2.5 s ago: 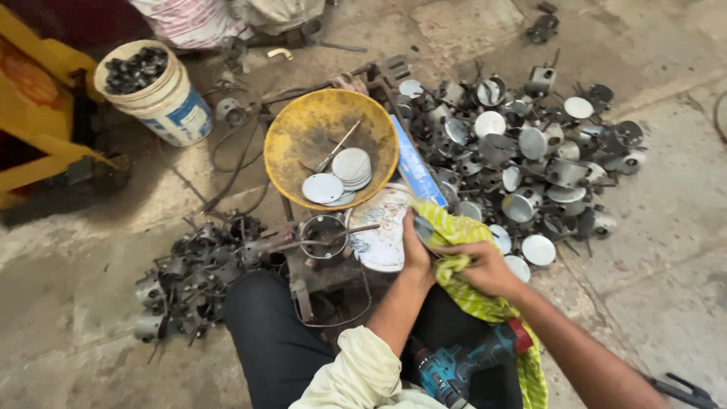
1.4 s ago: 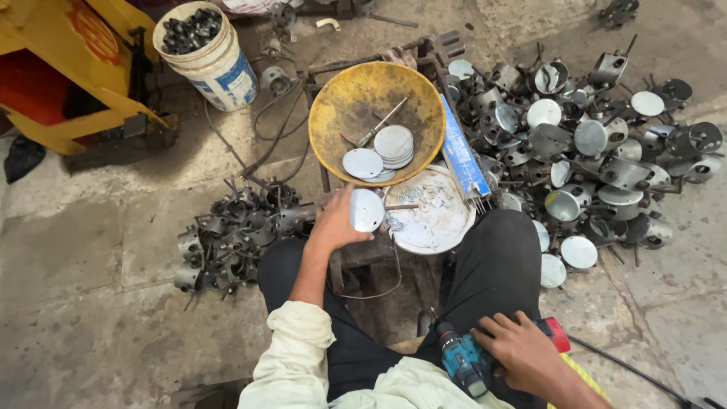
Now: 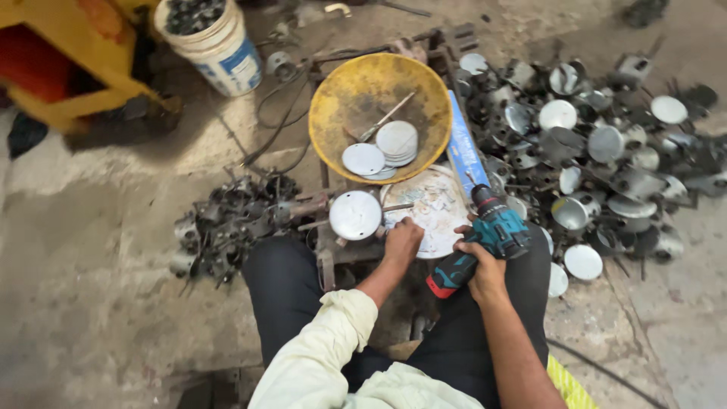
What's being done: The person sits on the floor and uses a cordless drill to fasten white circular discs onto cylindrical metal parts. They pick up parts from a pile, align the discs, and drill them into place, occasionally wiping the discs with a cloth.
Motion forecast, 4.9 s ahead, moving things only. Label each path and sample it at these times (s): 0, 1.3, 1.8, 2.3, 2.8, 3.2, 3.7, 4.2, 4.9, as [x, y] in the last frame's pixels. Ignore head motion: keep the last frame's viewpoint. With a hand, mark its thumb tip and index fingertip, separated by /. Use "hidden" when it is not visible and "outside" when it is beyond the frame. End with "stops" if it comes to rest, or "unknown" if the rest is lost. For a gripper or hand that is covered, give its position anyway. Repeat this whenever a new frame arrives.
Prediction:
teal cordless drill: [488, 236] hidden [466, 223] [463, 216] [464, 225] [480, 230] [437, 267] [438, 267] [467, 254]
white metal disc: [356, 215] [356, 215] [356, 215] [356, 215] [356, 215] [356, 215] [356, 215] [356, 215] [375, 206]
left hand: [410, 234]/[410, 232] [406, 226]/[399, 227] [375, 230]/[375, 218] [397, 217]/[396, 214] [403, 237]/[402, 232] [395, 218]/[398, 213] [380, 222]/[386, 219] [380, 223]/[384, 222] [380, 232]/[346, 175]

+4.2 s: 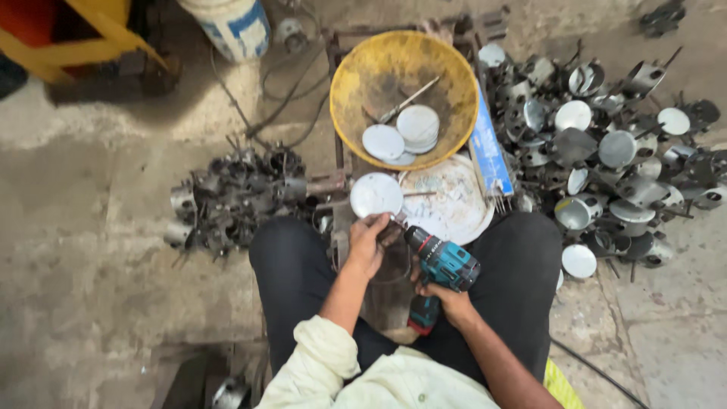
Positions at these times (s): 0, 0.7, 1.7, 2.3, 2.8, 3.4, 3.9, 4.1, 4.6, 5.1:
teal cordless drill: [443, 267] [475, 257] [477, 250] [476, 250] [453, 267] [434, 252] [419, 242] [422, 228] [411, 186] [398, 153]
white metal disc: [376, 197] [384, 199] [391, 197] [389, 196] [397, 218] [395, 215] [395, 213] [394, 211] [395, 199] [393, 195]
left hand: [385, 217]/[389, 217] [386, 227]/[356, 164] [384, 228]/[367, 169] [390, 225]/[371, 171] [393, 246]/[376, 194] [395, 243]/[372, 195] [394, 241]/[372, 193] [394, 240]/[371, 191] [394, 231]/[365, 183] [394, 223]/[362, 178]
right hand: [425, 292]/[418, 265] [452, 271]/[449, 247] [455, 265]/[454, 239] [453, 267]/[453, 240] [435, 281]/[443, 275] [428, 270]/[435, 259] [427, 263]/[425, 236] [427, 245]/[432, 232] [427, 207]/[434, 194] [420, 178]/[429, 162]

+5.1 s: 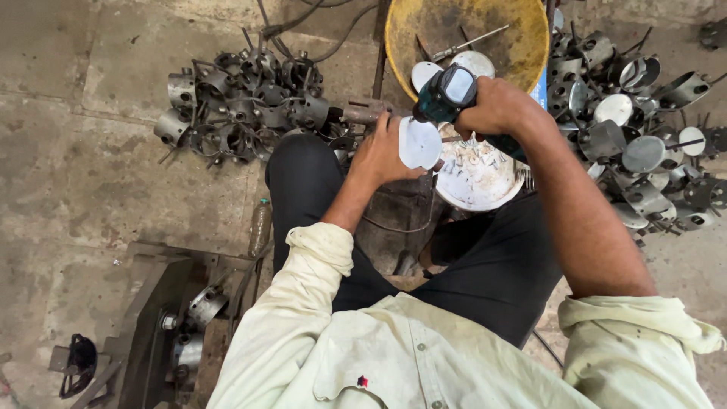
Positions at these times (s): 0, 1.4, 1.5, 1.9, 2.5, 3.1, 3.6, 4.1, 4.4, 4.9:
teal cordless drill: [450, 97] [444, 85] [442, 82] [440, 80] [436, 79] [434, 83] [444, 90] [471, 154] [484, 162] [491, 175]
left hand: [420, 173]/[397, 116] [422, 169]/[396, 118] [422, 169]/[396, 118] [422, 170]/[394, 120] [419, 169]/[393, 116] [418, 173]/[389, 123] [419, 175]/[391, 118] [417, 182]/[403, 119] [416, 187]/[413, 125] [417, 186]/[414, 124]
right hand: [467, 131]/[479, 116] [467, 121]/[475, 101] [467, 119]/[472, 107] [461, 119]/[465, 109] [463, 117]/[465, 111] [461, 122]/[463, 116] [463, 130]/[461, 115] [463, 184]/[467, 165] [482, 190]/[488, 170] [483, 202]/[490, 182]

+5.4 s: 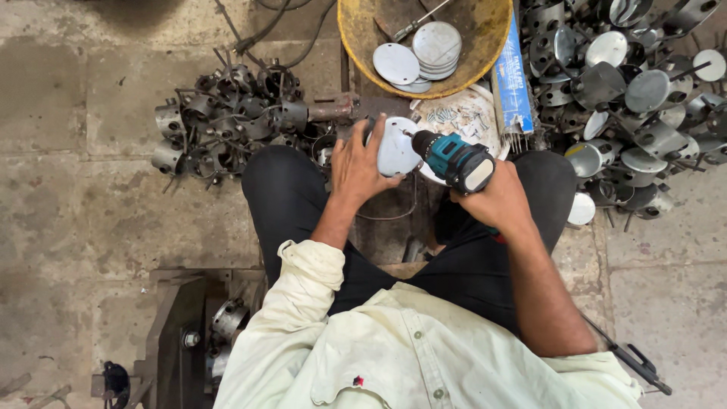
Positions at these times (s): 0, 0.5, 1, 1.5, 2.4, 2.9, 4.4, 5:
teal cordless drill: [459, 164] [450, 161] [451, 138] [433, 96] [396, 75] [530, 90] [428, 214] [428, 213]
white metal disc: [399, 147] [398, 145] [400, 143] [397, 130] [393, 126] [386, 132] [380, 130] [380, 130]
left hand: [397, 178]/[380, 116] [398, 178]/[384, 114] [399, 178]/[383, 114] [397, 164]/[375, 101] [394, 161]/[366, 100] [400, 162]/[374, 108] [367, 160]/[372, 153] [367, 158]/[375, 152]
right hand: [455, 192]/[463, 173] [445, 188]/[454, 167] [451, 170]/[457, 152] [450, 126]/[455, 106] [431, 101]/[435, 74] [496, 123]/[508, 86] [412, 240]/[405, 209] [414, 236]/[402, 208]

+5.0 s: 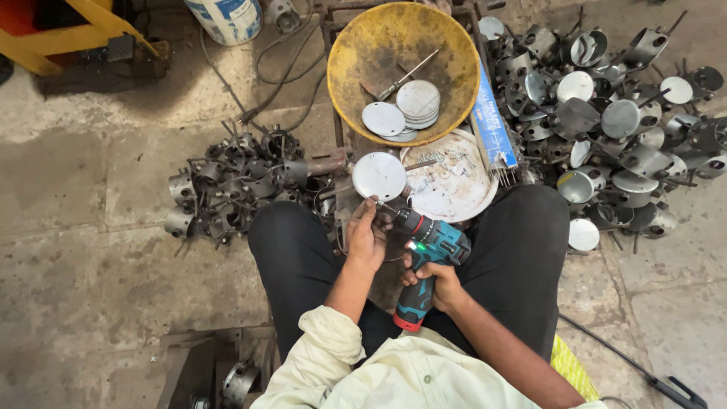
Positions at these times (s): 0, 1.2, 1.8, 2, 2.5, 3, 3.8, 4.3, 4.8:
teal cordless drill: [433, 250] [482, 230] [455, 216] [461, 226] [457, 237] [450, 231] [405, 162] stops
white metal disc: [379, 177] [386, 182] [391, 181] [394, 185] [393, 184] [394, 184] [383, 172] stops
left hand: [370, 204]/[377, 198] [398, 212]/[362, 156] [392, 214]/[369, 164] [392, 218]/[372, 165] [395, 218]/[372, 167] [394, 217]/[373, 165] [389, 204]/[364, 157] stops
right hand: [422, 274]/[408, 247] [463, 253]/[463, 235] [458, 241]/[461, 225] [461, 249]/[465, 234] [458, 258]/[463, 244] [452, 249]/[456, 234] [432, 177]/[429, 166] [434, 171]/[429, 160] [436, 173]/[435, 161]

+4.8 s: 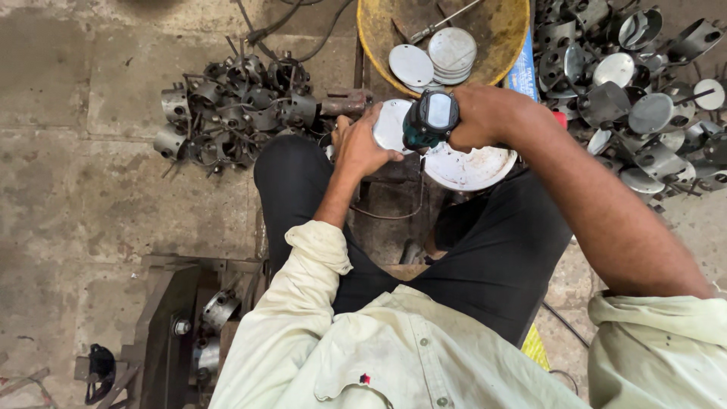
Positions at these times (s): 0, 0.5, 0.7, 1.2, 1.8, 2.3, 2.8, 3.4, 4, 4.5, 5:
teal cordless drill: [433, 119] [429, 125] [425, 125] [424, 124] [421, 127] [426, 146] [453, 102] [445, 116] [441, 112] [450, 136] [446, 136]
left hand: [399, 162]/[379, 102] [399, 162]/[377, 102] [398, 162]/[377, 103] [397, 159]/[375, 100] [396, 164]/[376, 104] [395, 165]/[380, 106] [396, 164]/[380, 106] [403, 139]/[374, 107] [398, 134]/[383, 104] stops
right hand: [462, 139]/[462, 125] [454, 139]/[455, 113] [455, 138]/[455, 113] [450, 139]/[448, 114] [452, 144]/[453, 119] [461, 147]/[457, 129] [465, 131]/[470, 111] [433, 138]/[433, 129] [432, 138]/[428, 131] [441, 161]/[441, 143] [438, 160]/[440, 151]

